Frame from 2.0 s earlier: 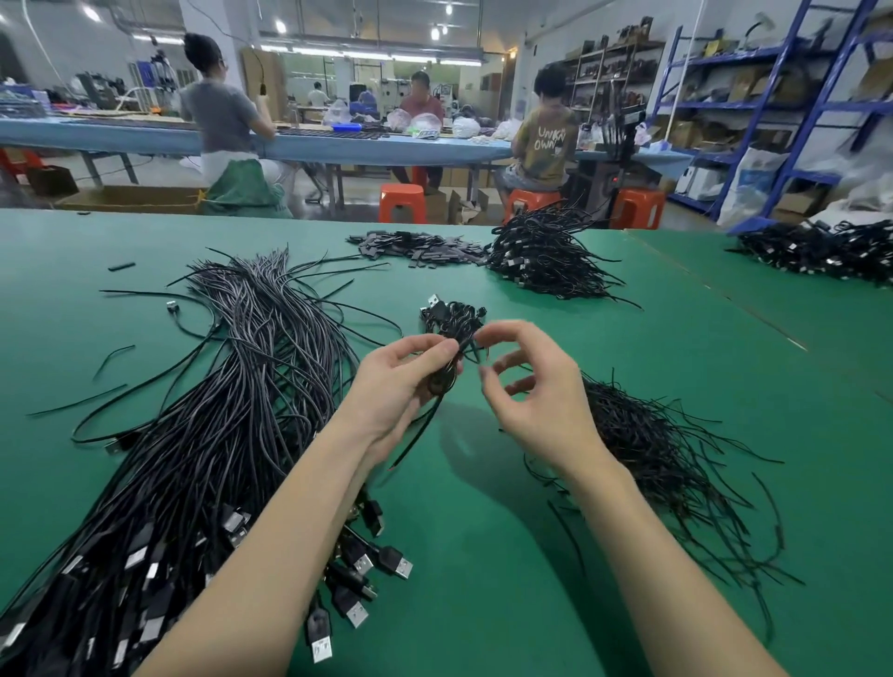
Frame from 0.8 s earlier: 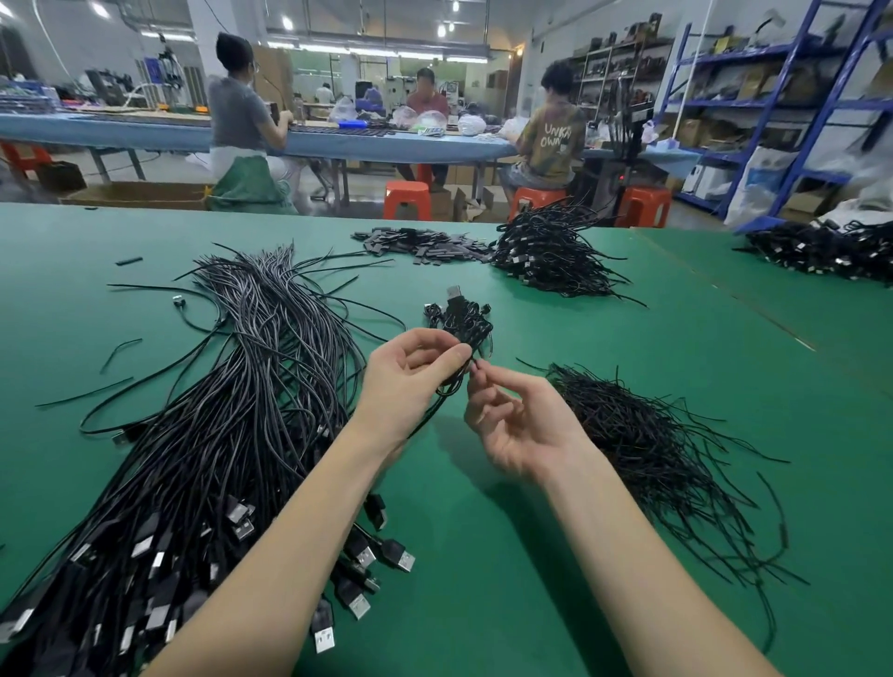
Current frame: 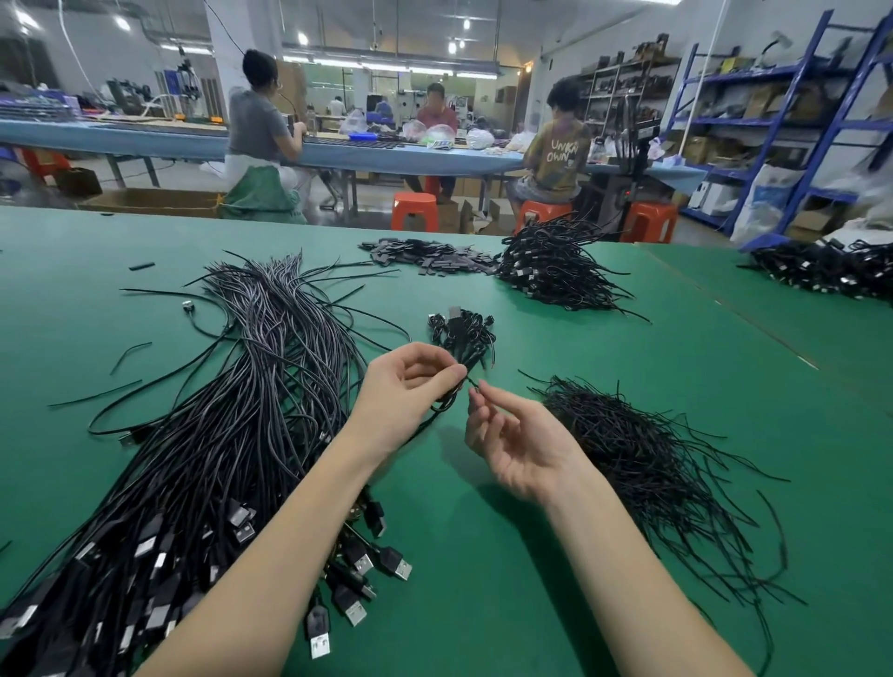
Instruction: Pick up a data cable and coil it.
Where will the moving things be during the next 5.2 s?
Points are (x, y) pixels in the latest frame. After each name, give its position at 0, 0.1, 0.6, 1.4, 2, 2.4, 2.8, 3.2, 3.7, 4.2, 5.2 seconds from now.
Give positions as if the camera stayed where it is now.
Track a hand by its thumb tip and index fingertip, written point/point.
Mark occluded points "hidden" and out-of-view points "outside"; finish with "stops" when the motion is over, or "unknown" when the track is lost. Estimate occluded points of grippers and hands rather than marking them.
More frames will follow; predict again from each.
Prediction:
black USB cable: (452, 380) (461, 381) (479, 329) (482, 321) (464, 337) (464, 337) (464, 337) (464, 337) (464, 337) (464, 337) hidden
black USB cable: hidden hidden hidden hidden hidden hidden hidden hidden (391, 327) (416, 306) (513, 363)
black USB cable: hidden hidden hidden hidden hidden hidden (449, 405) (447, 427) (402, 468) (469, 473) (469, 473)
black twist tie: (472, 382) (478, 388) (489, 356) hidden hidden hidden hidden hidden hidden hidden hidden
left hand: (463, 375)/(456, 367) (471, 382)/(466, 372) (483, 319)/(477, 318) (480, 314)/(479, 312) (436, 404)/(424, 390) (409, 395)/(418, 380) (376, 393)/(371, 370) (382, 394)/(376, 378) (373, 355)/(368, 340) (399, 313)/(405, 321) (465, 307)/(455, 350)
right hand: (471, 385)/(461, 394) (476, 390)/(470, 398) (501, 383)/(472, 399) (482, 391)/(459, 409) (471, 409)/(461, 402) (457, 426)/(455, 399) (459, 426)/(449, 410) (439, 435)/(430, 426) (398, 467)/(398, 465) (387, 427)/(394, 398) (536, 292)/(466, 339)

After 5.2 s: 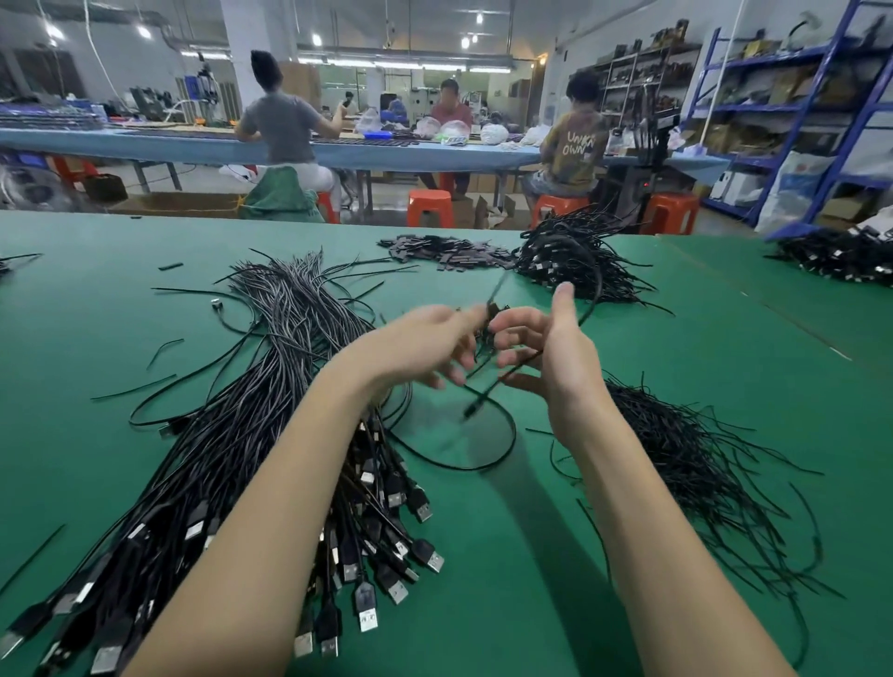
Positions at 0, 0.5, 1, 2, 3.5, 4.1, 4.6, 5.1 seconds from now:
black USB cable: (537, 355) (555, 340) (493, 350) (497, 343) (465, 366) (473, 361) (490, 370) (483, 362)
left hand: (489, 299)/(478, 342) (491, 342)/(487, 341) (502, 315)/(534, 334) (473, 311)/(513, 333) (489, 323)/(487, 368) (473, 324)/(500, 353) (507, 333)/(530, 378) (485, 324)/(509, 346)
right hand: (559, 284)/(490, 331) (525, 392)/(546, 434) (497, 351)/(489, 372) (505, 352)/(500, 355) (489, 384)/(534, 391) (516, 356)/(496, 347) (499, 352)/(516, 349) (487, 353)/(500, 370)

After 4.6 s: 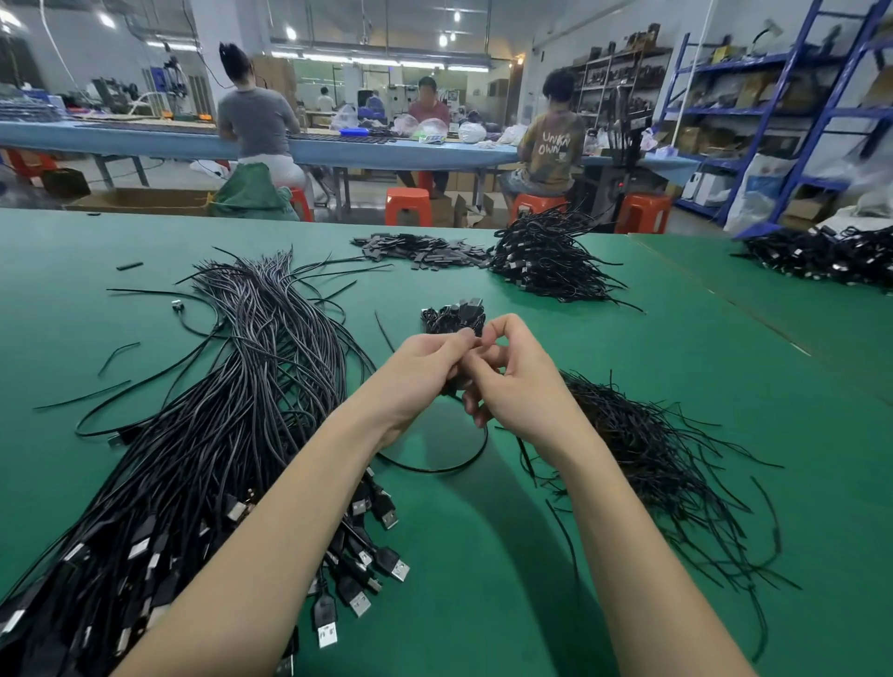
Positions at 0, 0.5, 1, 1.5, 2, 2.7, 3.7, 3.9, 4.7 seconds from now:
black USB cable: (458, 371) (451, 363) (468, 361) (475, 351) (486, 357) (446, 379) (473, 364) (475, 364) (467, 354)
black twist tie: hidden hidden hidden hidden hidden (516, 433) (464, 355) (467, 356) (483, 365)
left hand: (475, 333)/(497, 378) (453, 324)/(477, 346) (452, 317)/(461, 349) (465, 340)/(463, 354) (475, 374)/(480, 378) (443, 368)/(437, 359) (463, 355)/(462, 365) (463, 355)/(464, 365) (456, 343)/(456, 356)
right hand: (467, 352)/(483, 349) (455, 353)/(468, 371) (477, 342)/(476, 331) (479, 349)/(465, 350) (478, 351)/(473, 354) (510, 449)/(538, 437) (481, 363)/(460, 355) (488, 363)/(462, 356) (486, 376)/(496, 373)

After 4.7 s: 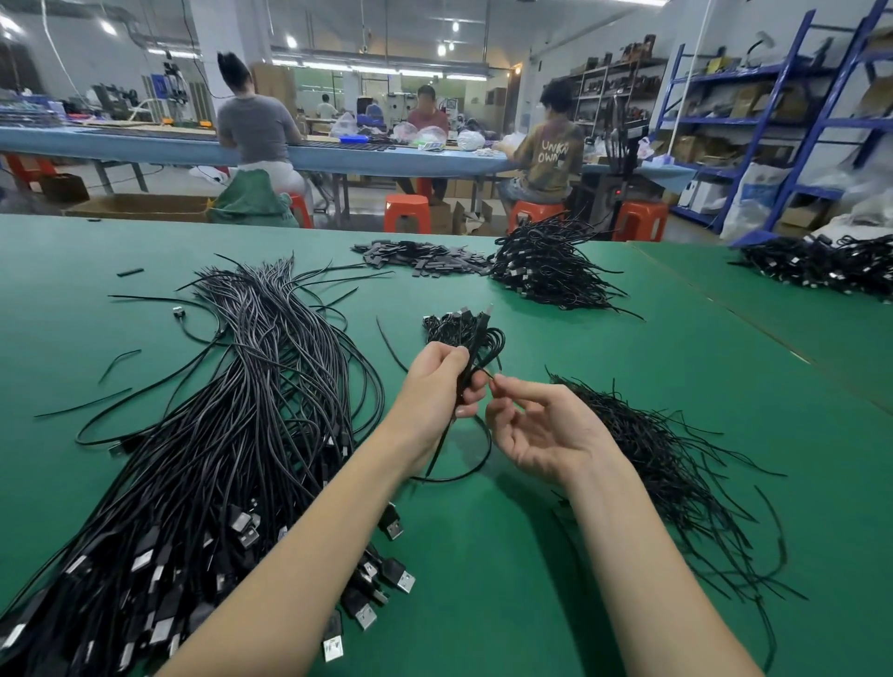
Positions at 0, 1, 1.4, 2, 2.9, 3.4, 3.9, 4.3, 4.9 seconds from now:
black USB cable: (472, 363) (461, 386) (454, 370) (464, 374) (446, 361) (461, 350) (456, 363) (449, 369) (448, 371)
black twist tie: (488, 374) (473, 361) (484, 356) (490, 344) (473, 357) (477, 360) (474, 357) (467, 365) (469, 367)
left hand: (460, 352)/(461, 365) (474, 371)/(473, 367) (471, 368)/(474, 356) (479, 352)/(481, 353) (472, 347)/(470, 339) (476, 349)/(474, 340) (472, 351)/(470, 344) (465, 352)/(461, 347) (462, 355)/(460, 352)
right hand: (492, 385)/(501, 382) (481, 365)/(513, 347) (479, 367)/(510, 365) (492, 357)/(493, 354) (475, 371)/(479, 354) (472, 366)/(473, 370) (479, 357)/(478, 368) (466, 369)/(476, 368) (467, 375)/(477, 376)

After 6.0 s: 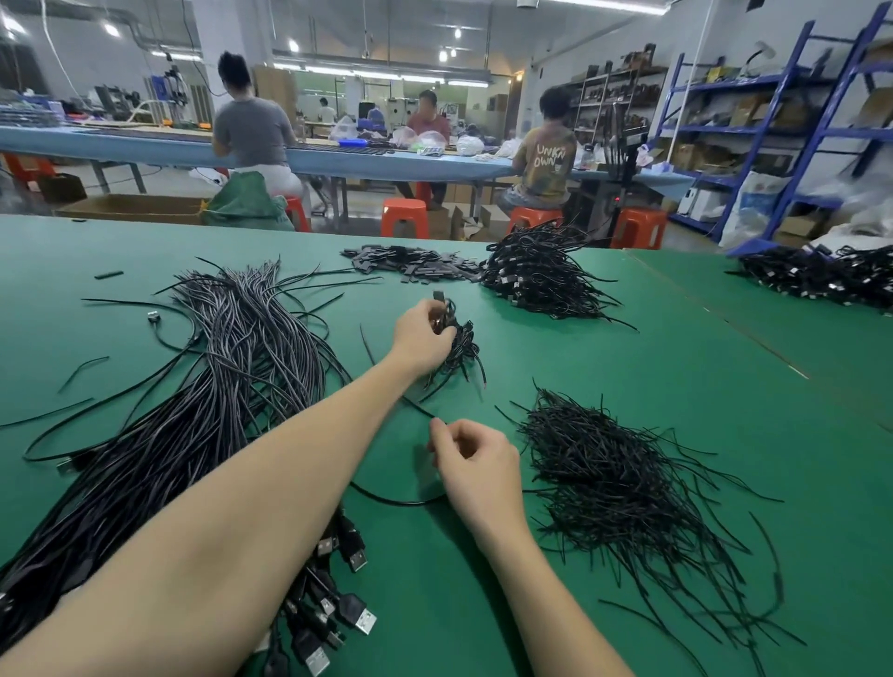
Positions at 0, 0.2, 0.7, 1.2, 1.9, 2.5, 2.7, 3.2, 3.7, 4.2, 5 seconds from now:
black USB cable: (449, 335) (443, 341) (436, 348) (436, 348) (436, 348) (436, 348) (436, 348) (436, 348) (436, 348) hidden hidden
black USB cable: (438, 426) (438, 428) (386, 474) (433, 433) (496, 363) (428, 429) (409, 452) (433, 423) (433, 427) (411, 378) (398, 388)
left hand: (454, 328)/(444, 309) (440, 329)/(430, 306) (349, 420)/(372, 421) (324, 420)/(342, 416) (444, 426)/(412, 426) (425, 341)/(423, 348) (403, 326)/(408, 345) (399, 364)/(397, 365) (362, 300)/(369, 337) (418, 332)/(466, 348) (416, 350)/(454, 375)
right hand: (437, 418)/(440, 458) (427, 421)/(434, 457) (388, 466)/(393, 468) (446, 415)/(440, 449) (522, 355)/(502, 379) (476, 428)/(476, 396) (435, 425)/(441, 439) (447, 419)/(456, 438) (478, 444)/(481, 477) (452, 367)/(441, 372) (454, 377)/(458, 362)

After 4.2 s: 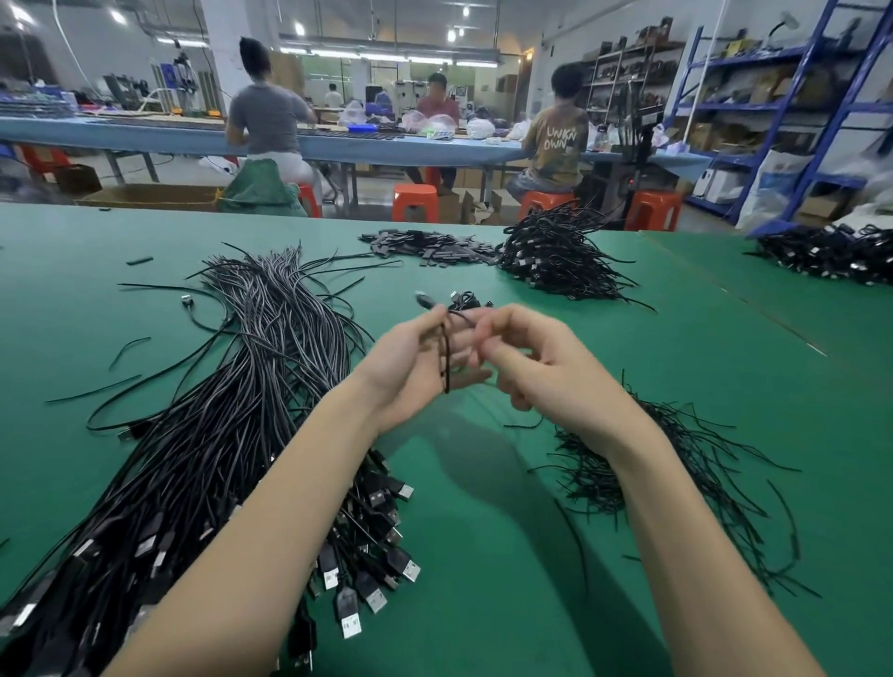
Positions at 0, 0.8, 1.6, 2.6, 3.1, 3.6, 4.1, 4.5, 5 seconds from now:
black USB cable: (449, 349) (438, 359) (457, 377) (492, 348) (507, 356) (477, 353) (463, 348) (473, 353) (472, 347)
black twist tie: (523, 426) (523, 426) (523, 426) (523, 426) (523, 426) (523, 426) (516, 372) (483, 354) (485, 360)
left hand: (449, 309)/(494, 325) (447, 326)/(482, 350) (470, 344)/(495, 375) (481, 324)/(484, 351) (494, 367)/(504, 360) (462, 346)/(461, 354) (451, 341)/(449, 350) (475, 345)/(474, 357) (456, 334)/(456, 350)
right hand: (484, 340)/(475, 344) (485, 351)/(489, 336) (503, 351)/(493, 329) (504, 332)/(503, 329) (496, 335)/(504, 334) (543, 410)/(528, 407) (510, 359)/(507, 367) (489, 356)/(483, 361) (492, 360)/(494, 357)

